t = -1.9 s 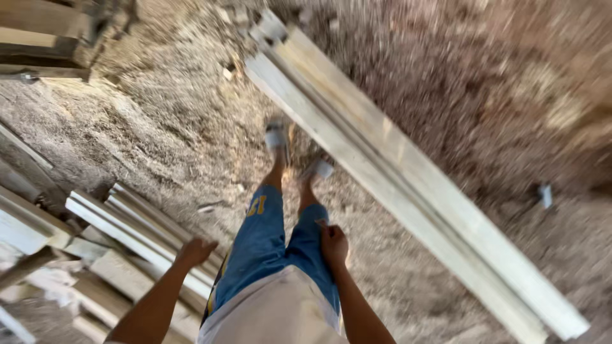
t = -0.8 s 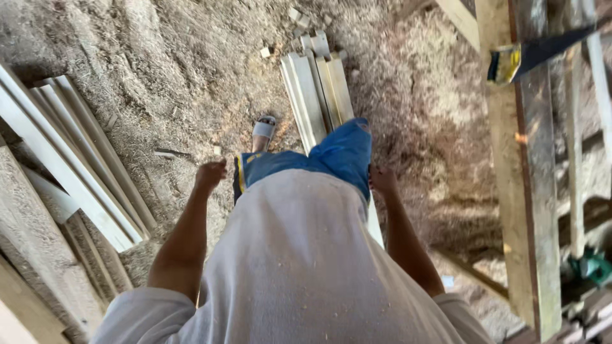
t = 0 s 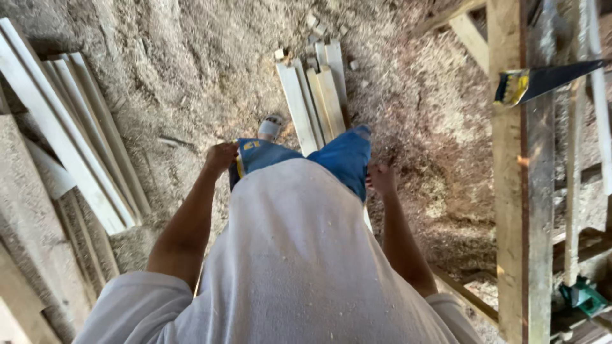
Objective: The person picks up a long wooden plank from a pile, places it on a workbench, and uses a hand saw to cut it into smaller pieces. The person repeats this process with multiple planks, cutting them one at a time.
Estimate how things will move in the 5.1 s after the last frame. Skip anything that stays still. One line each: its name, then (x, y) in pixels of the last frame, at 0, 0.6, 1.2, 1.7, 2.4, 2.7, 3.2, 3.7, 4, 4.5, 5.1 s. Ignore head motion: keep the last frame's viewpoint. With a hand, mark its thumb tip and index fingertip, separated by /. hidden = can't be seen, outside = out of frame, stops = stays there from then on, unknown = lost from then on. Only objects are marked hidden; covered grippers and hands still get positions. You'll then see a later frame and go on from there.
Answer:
pale grooved wooden plank: (61, 129) (61, 129) (61, 129) (61, 129) (61, 129) (61, 129) (61, 129) (104, 190) (77, 166) (131, 155) (161, 146)
left hand: (244, 134)/(245, 141) (247, 161)/(247, 158) (251, 198)/(249, 195) (256, 194)/(251, 188) (175, 219)/(173, 222) (131, 238)/(134, 235) (117, 224)/(90, 228) (127, 221)/(117, 225) (114, 208)/(92, 213) (187, 190)/(198, 176) (149, 164)/(142, 137)
right hand: (366, 156)/(362, 165) (349, 200)/(341, 205) (312, 278)/(302, 279) (338, 260)/(329, 261) (287, 217)/(285, 221) (262, 206)/(263, 210) (232, 272)/(237, 265) (220, 231)/(225, 224) (78, 201)/(93, 200) (186, 187)/(206, 180) (193, 150)/(198, 148)

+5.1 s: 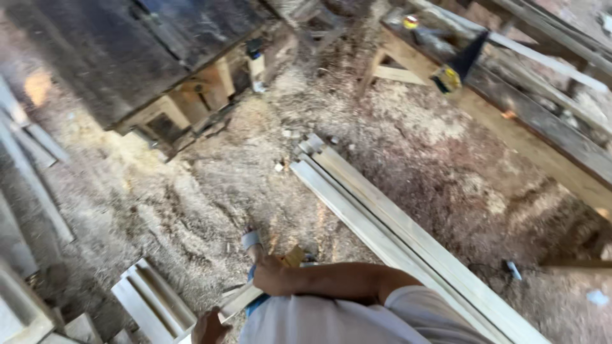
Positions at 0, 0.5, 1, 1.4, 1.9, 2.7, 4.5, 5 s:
pale grooved wooden plank: (235, 303) (205, 269) (240, 206) (154, 194) (125, 58) (207, 40) hidden hidden
hand saw with yellow handle: (461, 64) (461, 64) (461, 64) (461, 64) (461, 64) (461, 64) (300, 25) (279, 35)
left hand: (237, 319)/(222, 299) (203, 288)/(198, 285) (222, 239)/(217, 238) (208, 195)/(201, 193) (176, 68)/(172, 63) (201, 41)/(185, 44) unknown
right hand: (266, 282)/(268, 279) (232, 238)/(234, 236) (274, 183)/(260, 173) (278, 154)/(274, 143) (262, 34)/(257, 21) (299, 120)/(296, 131) (284, 26)/(297, 31) (252, 37)/(277, 39)

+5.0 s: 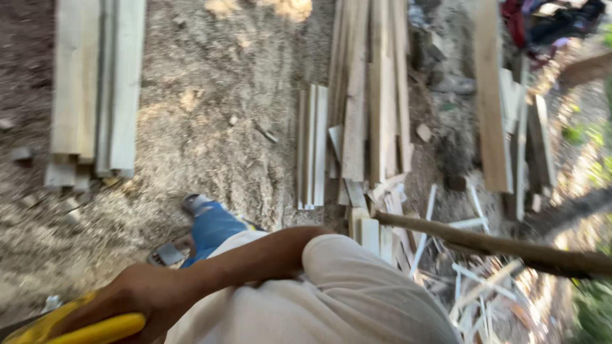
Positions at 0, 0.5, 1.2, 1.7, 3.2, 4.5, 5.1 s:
hand saw with yellow handle: (62, 325) outside outside outside outside outside outside
right hand: outside/(66, 325) outside outside outside outside outside outside

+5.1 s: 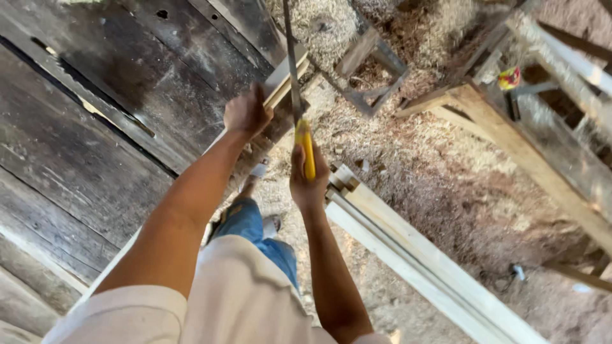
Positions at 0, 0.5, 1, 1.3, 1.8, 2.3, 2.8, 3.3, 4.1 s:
hand saw with yellow handle: (296, 100) (300, 127) (303, 178) (299, 118) (298, 99) (298, 121) (301, 162) (304, 182) (299, 95)
right hand: (299, 149)/(304, 134) (299, 168)/(305, 152) (306, 233)/(315, 213) (295, 161)/(303, 147) (296, 137)/(299, 129) (297, 157)/(300, 153) (304, 209)/(314, 191) (311, 247)/(321, 225) (292, 110)/(296, 104)

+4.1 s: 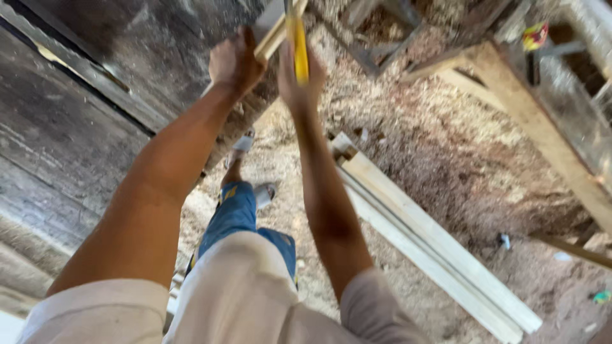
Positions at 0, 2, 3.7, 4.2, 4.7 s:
hand saw with yellow handle: (295, 29) (296, 12) (301, 134) (296, 91) (295, 2)
right hand: (286, 48)/(291, 42) outside (307, 200)/(319, 178) (295, 134)/(307, 115) outside

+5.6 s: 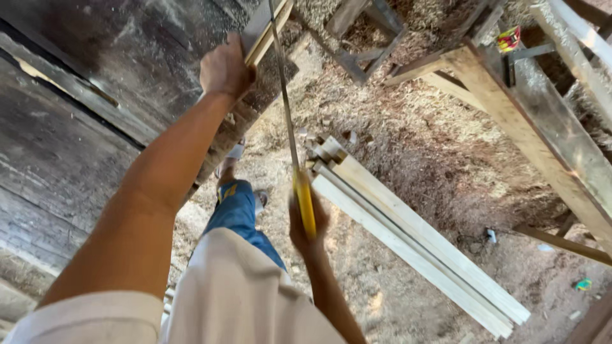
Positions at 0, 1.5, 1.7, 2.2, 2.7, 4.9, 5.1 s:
pale grooved wooden plank: (259, 38) (261, 40) (251, 50) (260, 36) (261, 30) (261, 34) (255, 48)
hand saw with yellow handle: (289, 124) (290, 116) (278, 9) (286, 92) (292, 133) (282, 74) hidden
left hand: (247, 64)/(234, 50) (246, 64)/(235, 50) (250, 63)/(235, 41) (245, 67)/(236, 50) (250, 64)/(238, 47) (250, 60)/(236, 42) (250, 61)/(235, 31)
right hand: (293, 184)/(306, 164) (293, 155)/(304, 136) (261, 2)/(263, 18) (292, 135)/(300, 122) (300, 202)/(312, 181) (284, 101)/(293, 84) unknown

